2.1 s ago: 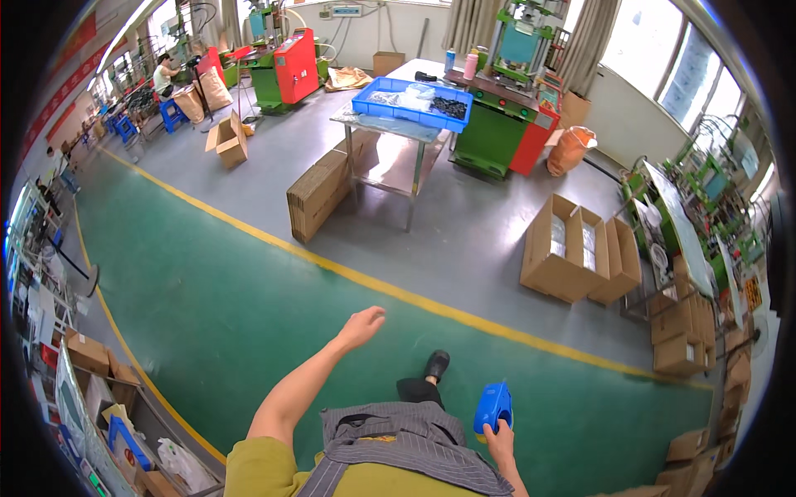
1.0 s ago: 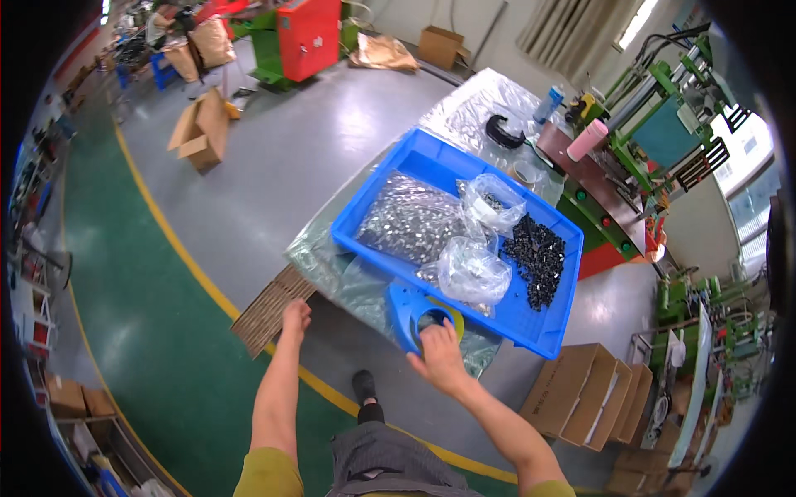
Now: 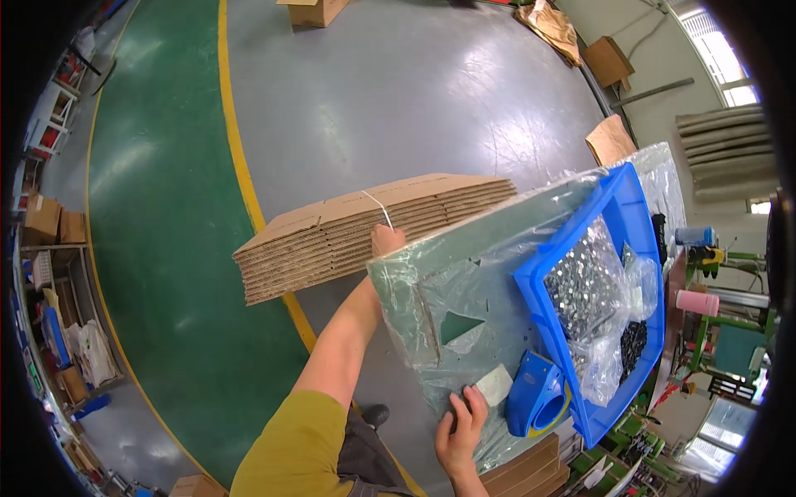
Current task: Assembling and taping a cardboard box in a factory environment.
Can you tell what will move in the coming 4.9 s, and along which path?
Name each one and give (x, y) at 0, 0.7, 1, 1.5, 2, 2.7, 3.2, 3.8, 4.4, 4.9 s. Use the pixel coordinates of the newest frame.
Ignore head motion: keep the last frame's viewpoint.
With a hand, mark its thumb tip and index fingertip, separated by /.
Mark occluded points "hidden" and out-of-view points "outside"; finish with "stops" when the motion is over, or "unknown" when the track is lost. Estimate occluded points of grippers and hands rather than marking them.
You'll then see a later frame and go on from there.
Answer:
bundle of flattened cardboard boxes: (367, 234) (371, 230) (366, 231) (374, 231) (354, 210) (226, 306) (263, 420) (368, 386) (382, 352) (382, 352)
white plastic strap: (382, 209) (374, 207) (373, 211) (381, 210) (353, 195) (201, 358) (262, 477) (358, 424) (403, 383) (403, 383)
left hand: (395, 230)/(386, 233) (389, 221)/(394, 223) (382, 224)/(386, 226) (398, 237)/(400, 240) (353, 195)/(358, 197) (197, 368)/(194, 355) (261, 491)/(260, 483) (364, 435)/(365, 429) (424, 437)/(420, 432) outside
right hand: (458, 421)/(461, 405) (449, 417)/(449, 403) (448, 416)/(448, 402) (452, 417)/(451, 402) (449, 407)/(449, 391) (450, 413)/(457, 403) outside outside (546, 479)/(544, 477) unknown

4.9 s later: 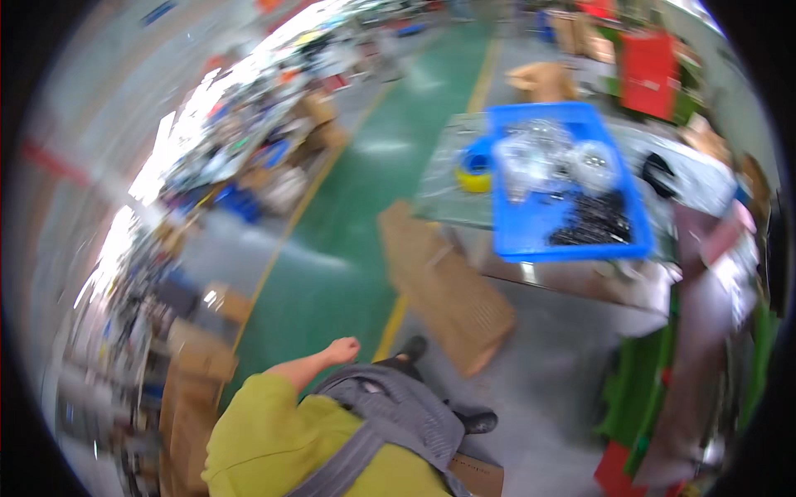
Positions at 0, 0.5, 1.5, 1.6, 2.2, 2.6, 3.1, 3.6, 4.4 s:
bundle of flattened cardboard boxes: (445, 286) (445, 286) (445, 286) (445, 286) (444, 287) (438, 286) (441, 282) (424, 301) (424, 296)
orange-handled scissors: hidden hidden (384, 304) (385, 299) (421, 262) (424, 243) (435, 251) (432, 294) (433, 289)
white plastic strap: (438, 257) (438, 257) (438, 257) (438, 257) (447, 263) (445, 260) (445, 261) (426, 289) (430, 283)
left hand: (353, 349)/(352, 352) (315, 403)/(318, 402) (310, 288)/(314, 288) (321, 287)/(324, 287) (438, 259)/(434, 257) (433, 260)/(431, 257) (432, 260)/(432, 258) (409, 287)/(414, 289) (420, 281)/(420, 283)

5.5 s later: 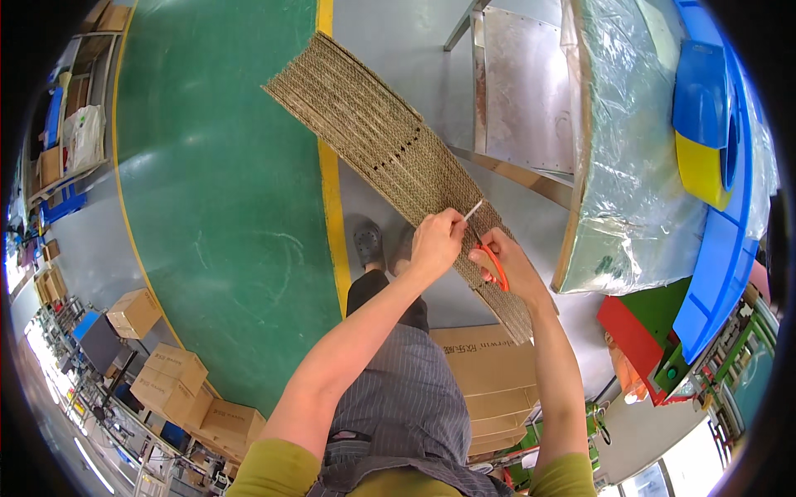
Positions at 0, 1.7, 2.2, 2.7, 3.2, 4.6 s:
white plastic strap: (471, 211) hidden hidden outside (167, 468) (57, 367)
right hand: (468, 247)/(482, 246) (658, 392)/(658, 393) (644, 428)/(655, 417) (386, 480)/(382, 473) (144, 463)/(144, 453) (36, 338)/(37, 337)

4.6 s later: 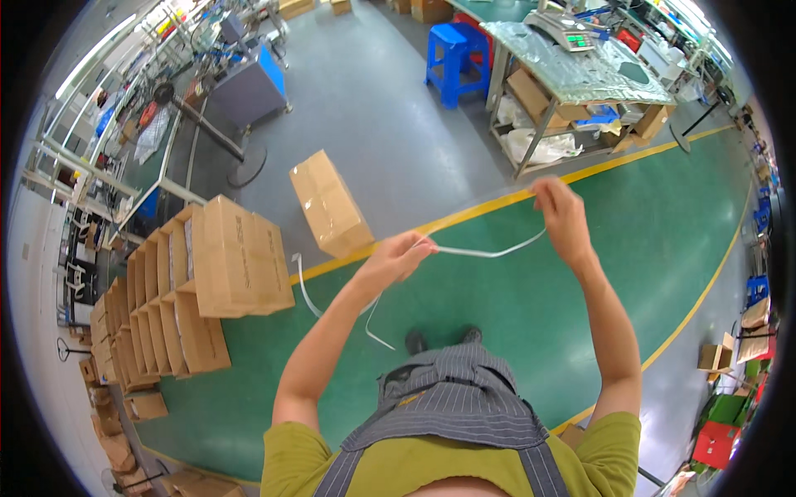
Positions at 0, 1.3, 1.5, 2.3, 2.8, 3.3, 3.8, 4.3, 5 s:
white plastic strap: (460, 251) (483, 244) (484, 252) (463, 257) (444, 291) (421, 319) (402, 272) (429, 270) (443, 272)
left hand: (431, 248)/(437, 258) (432, 253)/(431, 267) (441, 251)/(445, 263) (431, 241)/(429, 242) (373, 264)/(372, 264) (417, 273)/(429, 280) (403, 262)/(411, 275) (404, 291)/(416, 303) (434, 268)/(429, 244)
right hand: (536, 195)/(533, 195) (589, 227)/(581, 221) (591, 244)/(589, 231) (465, 254)/(468, 258) (418, 264)/(420, 264) (432, 251)/(431, 255) (427, 286)/(402, 252) (476, 241)/(462, 238) (479, 260)/(470, 253)

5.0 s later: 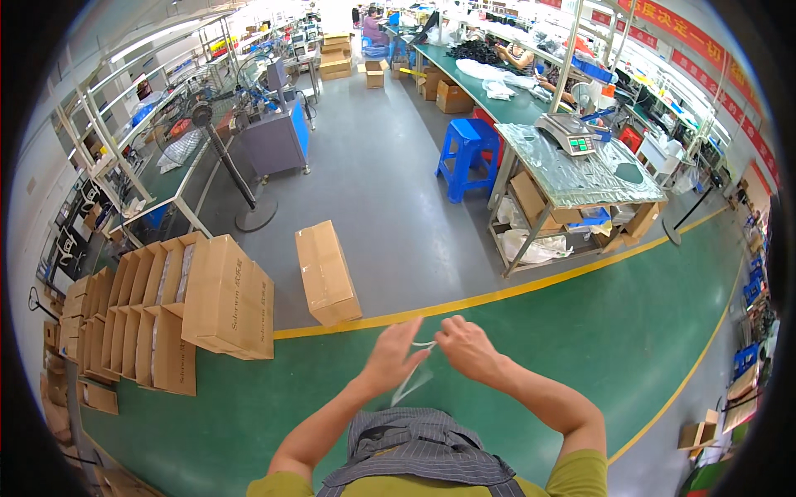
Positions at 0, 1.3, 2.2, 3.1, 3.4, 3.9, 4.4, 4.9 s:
white plastic strap: (422, 349) (435, 368) (521, 362) (571, 269) (575, 264) hidden hidden hidden
left hand: (414, 345)/(413, 324) (437, 378)/(433, 378) (515, 364)/(511, 381) (551, 260)/(554, 260) (528, 257)/(520, 255) (560, 353)/(560, 355) (560, 358)/(561, 359) (567, 364)/(568, 364)
right hand: (455, 343)/(448, 336) (436, 364)/(438, 366) (521, 370)/(528, 348) (592, 272)/(591, 278) (594, 255)/(592, 259) (580, 258)/(579, 259) (560, 241)/(560, 243) (549, 246)/(550, 238)

